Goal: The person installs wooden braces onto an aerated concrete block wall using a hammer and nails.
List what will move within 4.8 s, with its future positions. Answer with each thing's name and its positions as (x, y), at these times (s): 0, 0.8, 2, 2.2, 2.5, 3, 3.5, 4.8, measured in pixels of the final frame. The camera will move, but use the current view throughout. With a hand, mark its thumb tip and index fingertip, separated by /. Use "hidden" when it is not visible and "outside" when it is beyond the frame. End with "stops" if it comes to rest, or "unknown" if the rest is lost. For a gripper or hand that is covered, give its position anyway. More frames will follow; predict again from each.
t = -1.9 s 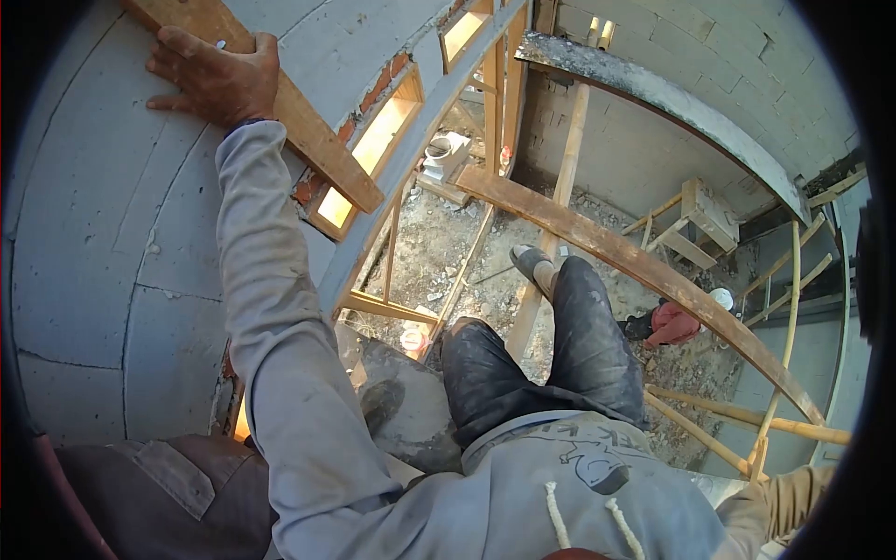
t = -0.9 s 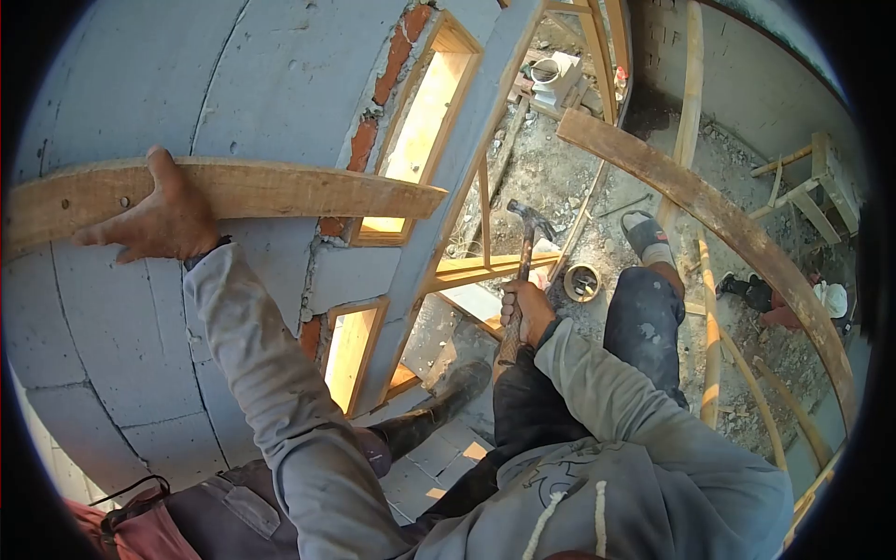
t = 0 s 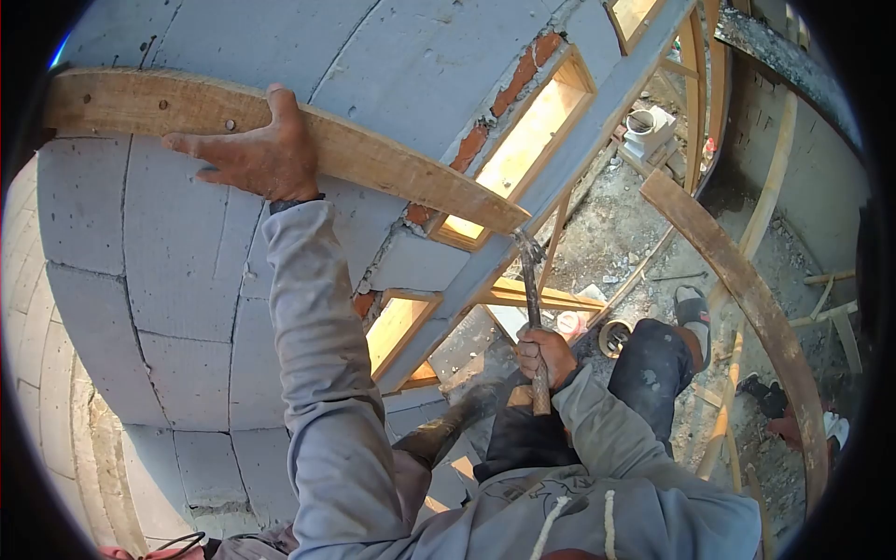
claw hammer: (532, 301) (552, 211) (509, 239) (509, 240) (510, 241) (550, 303) (585, 336) (565, 341)
wooden brace plank: (287, 129) (311, 140) (250, 124) (250, 122) (256, 126) (255, 128) (262, 138) (262, 138)
left hand: (280, 93)/(170, 138) (281, 89)/(174, 133) (285, 94)/(176, 139) (287, 121)/(195, 145) (291, 118)/(198, 143) (275, 138)/(198, 145) (294, 256)/(250, 246) (291, 181)/(264, 166)
right hand: (524, 330)/(524, 335) (547, 261)/(556, 261) (513, 281)/(534, 278) (512, 283)/(534, 278) (512, 283)/(533, 280) (539, 346)/(551, 361) (582, 379)/(593, 387) (569, 383)/(581, 387)

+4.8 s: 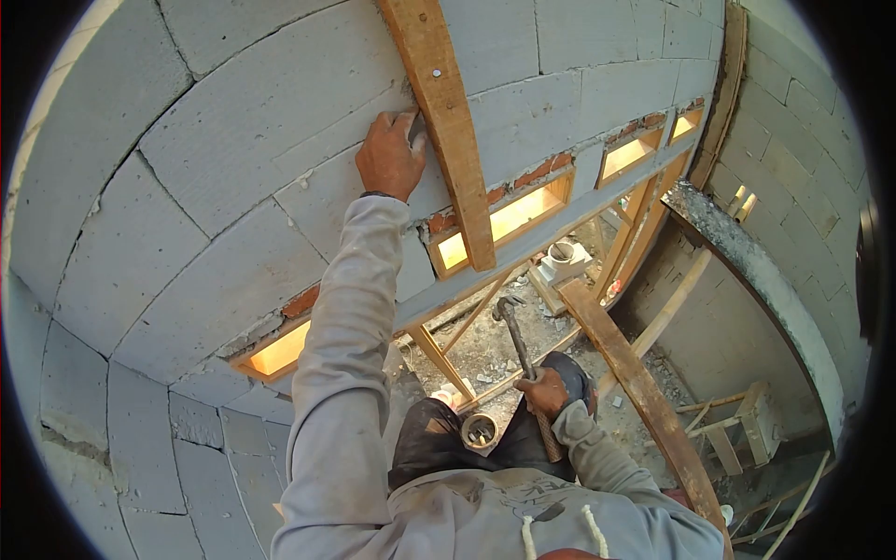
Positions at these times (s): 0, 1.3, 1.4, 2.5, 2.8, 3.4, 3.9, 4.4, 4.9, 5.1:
claw hammer: (521, 350) (504, 348) (509, 350) (505, 353) (505, 352) (504, 351) (504, 354) (504, 358) (488, 342) (532, 375)
left hand: (421, 137)/(412, 114) (401, 171)/(415, 184) (419, 124)/(432, 142) (384, 117)/(365, 94) (418, 141)/(410, 102) (413, 126)/(410, 107) (371, 251)/(348, 246) (398, 103)/(420, 130) (302, 98)/(308, 86) (431, 172)/(440, 158)
right hand: (519, 384)/(526, 390) (507, 379)/(519, 385) (510, 380)/(522, 386) (510, 383)/(521, 387) (508, 387)/(522, 389) (508, 385)/(520, 384) (509, 382)/(520, 386) (510, 385)/(520, 388) (672, 514)/(673, 513) (714, 526)/(712, 521)

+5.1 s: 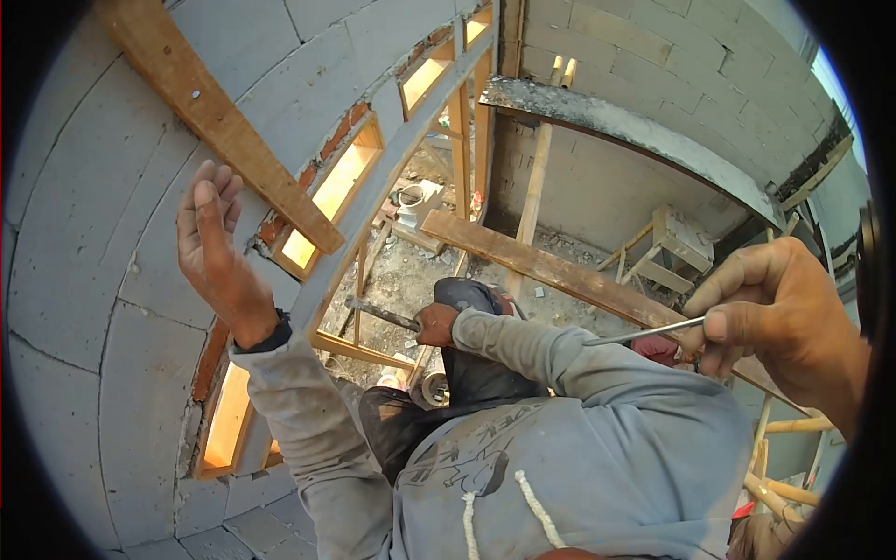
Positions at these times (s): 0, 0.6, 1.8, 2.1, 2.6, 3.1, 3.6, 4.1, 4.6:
claw hammer: (388, 315) (378, 379) (316, 216) (318, 220) stops
wooden brace plank: (217, 119) (217, 119) (172, 70) (193, 86) (177, 79) (170, 63) (207, 103) stops
long steel nail: (645, 333) (668, 363) (231, 73) (232, 74) (236, 79) (242, 63) (167, 114) (225, 131) (224, 130)
left hand: (201, 187)/(213, 169) (654, 411)/(653, 364) (225, 85)/(218, 87) (223, 86)/(217, 86) (225, 86)/(218, 87) (234, 76)/(228, 74) (189, 108)/(184, 115) (240, 127)/(236, 124) (238, 129)/(233, 128)
right hand: (696, 349)/(690, 345) (698, 372)/(690, 367) (328, 246)/(334, 259) (330, 249)/(335, 259) (338, 246)/(340, 265) (335, 247)/(342, 258) (336, 243)/(342, 249) stops

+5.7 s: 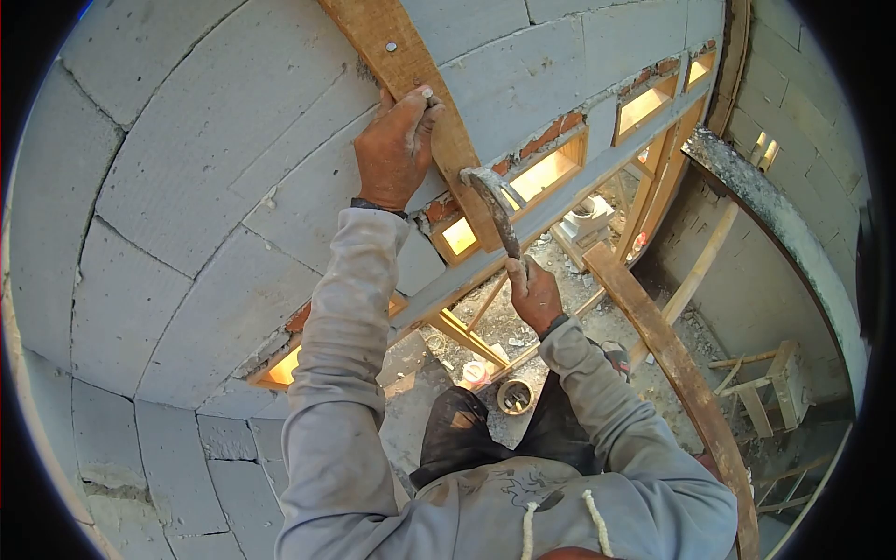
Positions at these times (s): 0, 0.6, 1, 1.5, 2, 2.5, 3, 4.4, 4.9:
claw hammer: (501, 224) (500, 223) (505, 225) (540, 207) (570, 181) (558, 140) (546, 302) (517, 301) (524, 305)
wooden brace plank: (412, 81) (412, 81) (412, 81) (412, 81) (412, 81) (412, 81) (412, 81) (400, 57) (409, 62)
right hand: (506, 263)/(514, 262) (508, 262)/(513, 264) (513, 263)/(517, 270) (541, 259)/(552, 266) (562, 233)/(576, 247) (560, 203)/(574, 221) (550, 295)/(532, 318) (513, 309)/(519, 319) (516, 310)/(519, 317)

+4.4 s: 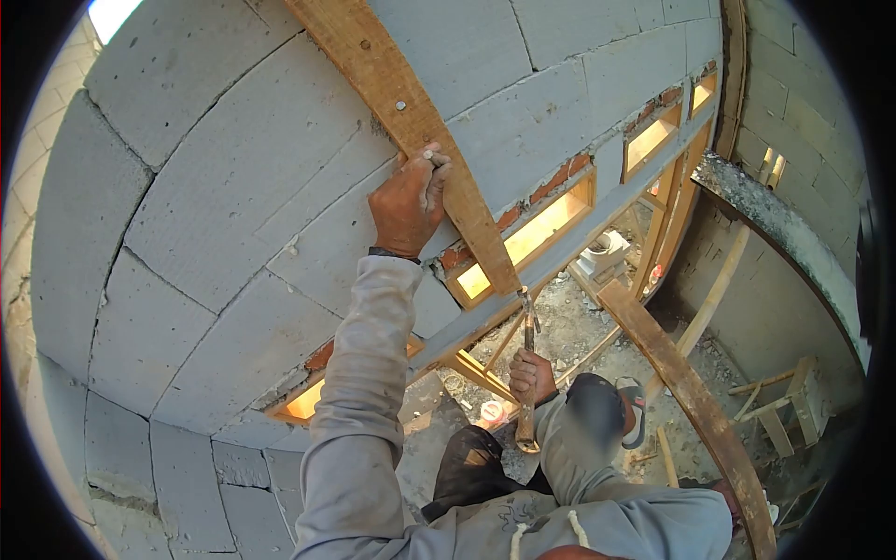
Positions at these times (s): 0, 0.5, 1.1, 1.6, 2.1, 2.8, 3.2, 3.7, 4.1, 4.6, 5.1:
claw hammer: (529, 343) (536, 346) (529, 347) (529, 347) (529, 348) (536, 359) (527, 354) (522, 346) (522, 349) (528, 364) (548, 368)
wooden brace plank: (409, 119) (416, 124) (417, 123) (403, 86) (413, 100) (427, 133) (431, 137) (431, 140) (420, 123) (417, 124) (414, 128)
long steel nail: (428, 157) (430, 157) (429, 158) (389, 111) (429, 121) (424, 124) (423, 124) (419, 126) (421, 123) (429, 132) (443, 138)
left hand: (444, 170)/(438, 169) (443, 163)/(438, 162) (443, 164)/(437, 163) (418, 112)/(409, 110) (447, 134)/(440, 130) (443, 137)/(432, 139) (445, 138)/(434, 137) (440, 141)/(431, 138) (442, 133)/(435, 132) (443, 142)/(436, 139) (447, 157)/(445, 157)
right hand: (525, 351)/(530, 360) (528, 351)/(531, 358) (519, 358)/(524, 365) (515, 365)/(518, 368) (514, 364)/(518, 369) (526, 358)/(530, 364) (518, 363)/(525, 369) (517, 360)/(525, 368) (513, 358)/(517, 366) (514, 378)/(515, 381) (532, 379)/(530, 385)

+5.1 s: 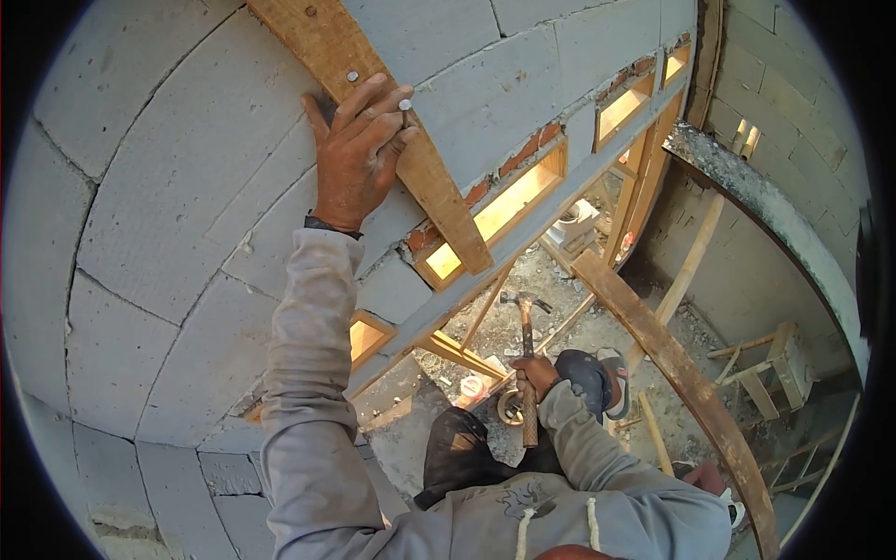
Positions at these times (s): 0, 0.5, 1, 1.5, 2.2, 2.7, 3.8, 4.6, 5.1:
claw hammer: (528, 347) (560, 306) (581, 226) (678, 266) (553, 253) (550, 247) (615, 250) (774, 329) (790, 375)
long steel nail: (403, 111) (421, 130) (421, 135) (421, 136) (414, 139) stops
left hand: (408, 131)/(406, 131) (407, 142)/(402, 145) (403, 141)/(406, 141) (405, 146)/(404, 145) (384, 130)/(403, 115) (398, 71)/(395, 51) (369, 59)/(382, 36) (372, 51)/(380, 37) unknown
right hand: (513, 360)/(511, 366) (538, 332)/(542, 340) (570, 304)/(540, 296) (598, 330)/(564, 321) (557, 321)/(555, 314) (550, 320)/(545, 308) (571, 327)/(549, 298) (706, 385)/(647, 294) (770, 418)/(719, 319)

